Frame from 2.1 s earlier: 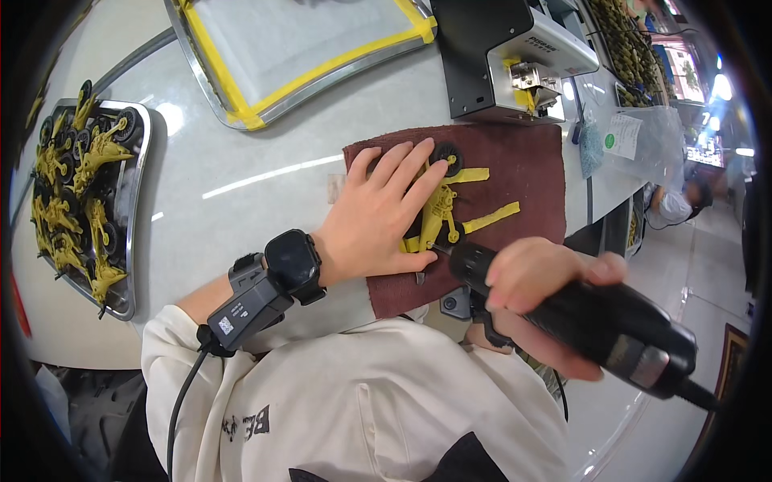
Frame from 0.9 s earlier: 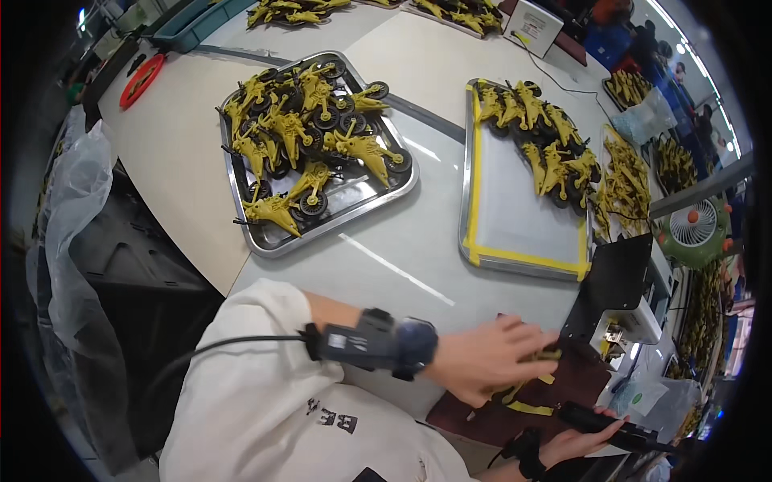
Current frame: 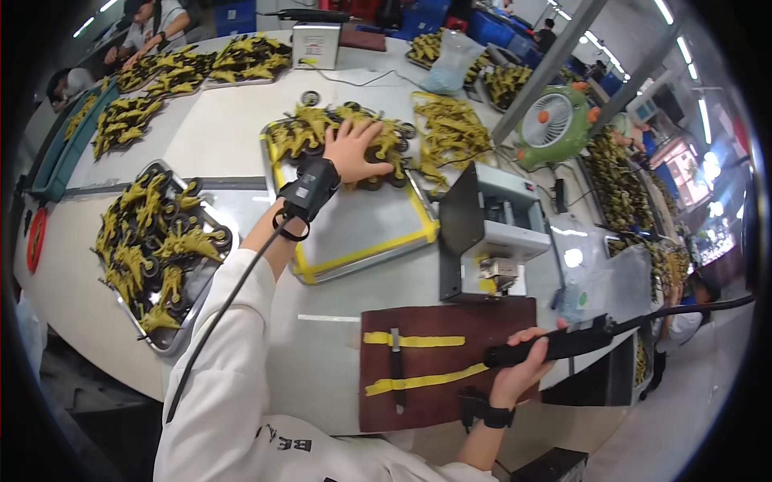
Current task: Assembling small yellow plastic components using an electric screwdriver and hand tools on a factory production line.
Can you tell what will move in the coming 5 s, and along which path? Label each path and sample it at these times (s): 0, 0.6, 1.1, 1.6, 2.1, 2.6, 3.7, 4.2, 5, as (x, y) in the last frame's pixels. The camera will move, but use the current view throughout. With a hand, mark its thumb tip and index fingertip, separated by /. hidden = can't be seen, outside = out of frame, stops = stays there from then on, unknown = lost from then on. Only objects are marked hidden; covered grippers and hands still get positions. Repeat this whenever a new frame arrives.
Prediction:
black electric screwdriver: (551, 345) (549, 336) (550, 329) (594, 308) (568, 327) (531, 320) (541, 336) stops
yellow and black toy motorcycle: (362, 149) (431, 238) (408, 349) (419, 356) (420, 356) (415, 352) hidden hidden hidden
left hand: (388, 170)/(379, 124) (407, 260)/(423, 202) (410, 384)/(418, 311) (420, 401)/(426, 334) (409, 398)/(427, 331) (420, 387)/(429, 325) (421, 358)/(441, 327) stops
right hand: (545, 337)/(561, 316) (536, 328)/(555, 306) (527, 323)/(547, 296) (609, 319)/(594, 257) (589, 334)/(566, 277) (518, 317)/(527, 294) unknown

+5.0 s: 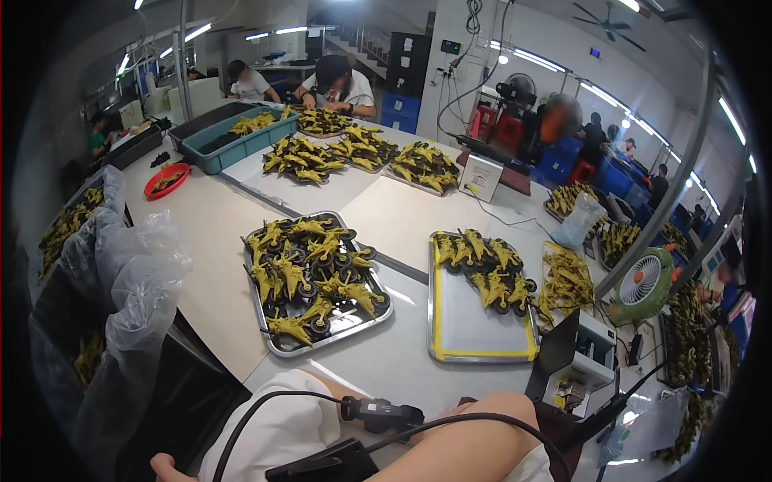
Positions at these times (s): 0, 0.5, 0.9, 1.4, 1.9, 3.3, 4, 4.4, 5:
yellow binder clip: hidden hidden hidden hidden hidden hidden outside outside (401, 472)
left hand: (482, 449)/(507, 433) (466, 443)/(490, 430) unknown

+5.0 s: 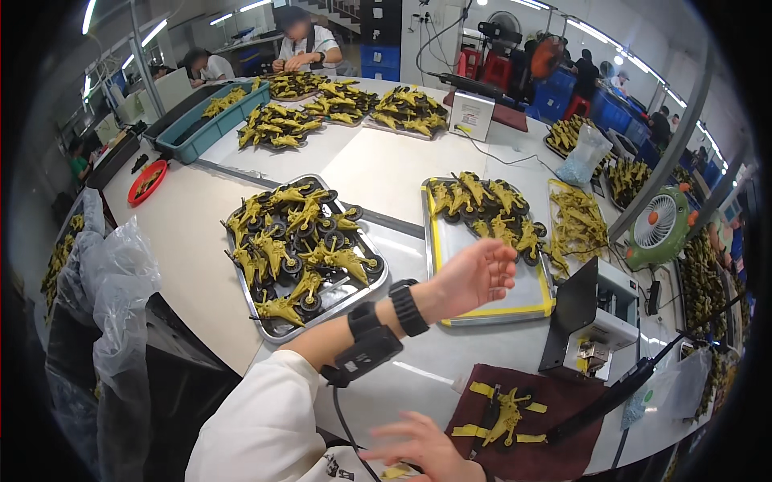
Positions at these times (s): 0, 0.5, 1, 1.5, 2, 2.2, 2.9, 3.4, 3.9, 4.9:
yellow binder clip: (399, 471) (376, 391) (392, 390) outside outside outside (374, 464) outside outside outside
left hand: (492, 239)/(505, 254) (496, 256)/(501, 263) (488, 273)/(493, 281) (459, 237)/(463, 241) (420, 252)/(432, 264) (367, 418)/(407, 414) (353, 458)/(352, 466) (350, 457)/(345, 465) (333, 473)/(329, 473) (345, 464)/(349, 466)
right hand: outside/(384, 450) (359, 403)/(375, 380) (379, 394)/(391, 379) outside outside outside (392, 465)/(344, 463) outside outside outside/(309, 470)

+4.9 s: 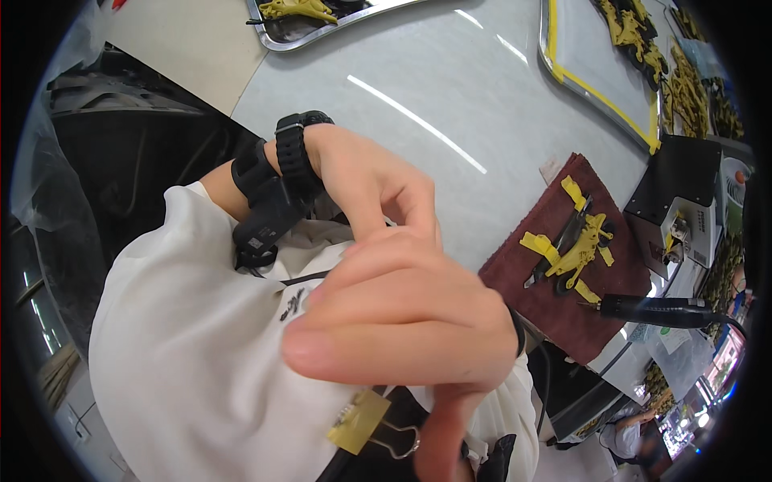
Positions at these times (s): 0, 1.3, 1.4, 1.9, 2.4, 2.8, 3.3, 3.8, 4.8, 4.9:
yellow binder clip: (359, 422) (359, 422) (359, 422) (359, 422) (359, 422) (359, 422) (337, 400) (335, 410) (186, 412) (189, 411)
left hand: (378, 285)/(379, 281) (586, 251)/(632, 220) (548, 267)/(612, 238) (547, 224)/(589, 204) (583, 209)/(595, 200) (583, 208)/(589, 204) (572, 210)/(582, 206) (566, 210)/(578, 206) (559, 215)/(574, 211) (559, 216)/(574, 211)
right hand: (403, 474)/(295, 342) (660, 358)/(668, 357) (661, 331)/(672, 337) (667, 326)/(672, 325) (392, 271)/(376, 244) (377, 445)/(316, 373) (364, 410)/(343, 376) (375, 428)/(338, 371) (260, 423)/(252, 384) (254, 424)/(242, 384)

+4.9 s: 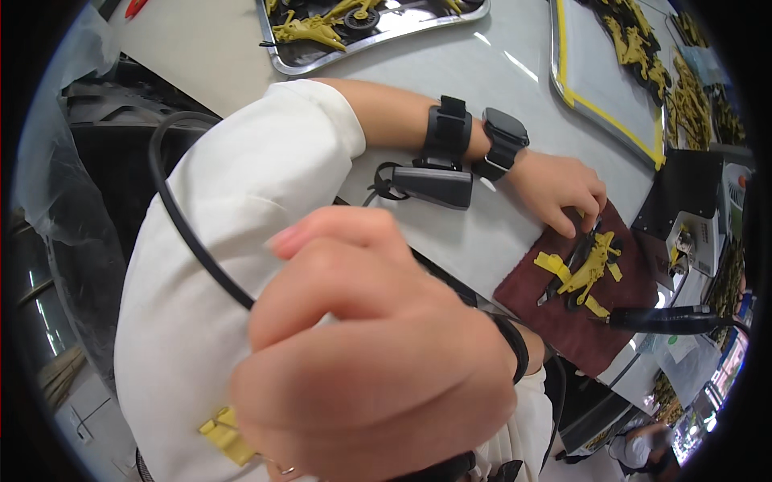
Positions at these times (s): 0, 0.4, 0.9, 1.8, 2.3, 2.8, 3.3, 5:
yellow binder clip: (229, 435) (283, 324) (546, 291) (460, 250) (460, 250) (565, 186) (682, 97) hidden
left hand: (568, 234)/(582, 229) (566, 231)/(580, 225) (567, 234)/(582, 228) (574, 226)/(586, 224) (584, 230)/(593, 228) (593, 215)/(599, 216) (677, 138)/(682, 113) (412, 339)/(417, 309)
right hand: (297, 445)/(291, 411) (299, 345)/(322, 295) (252, 316)/(245, 286) outside outside (439, 258)/(444, 243) (710, 136)/(729, 126) unknown

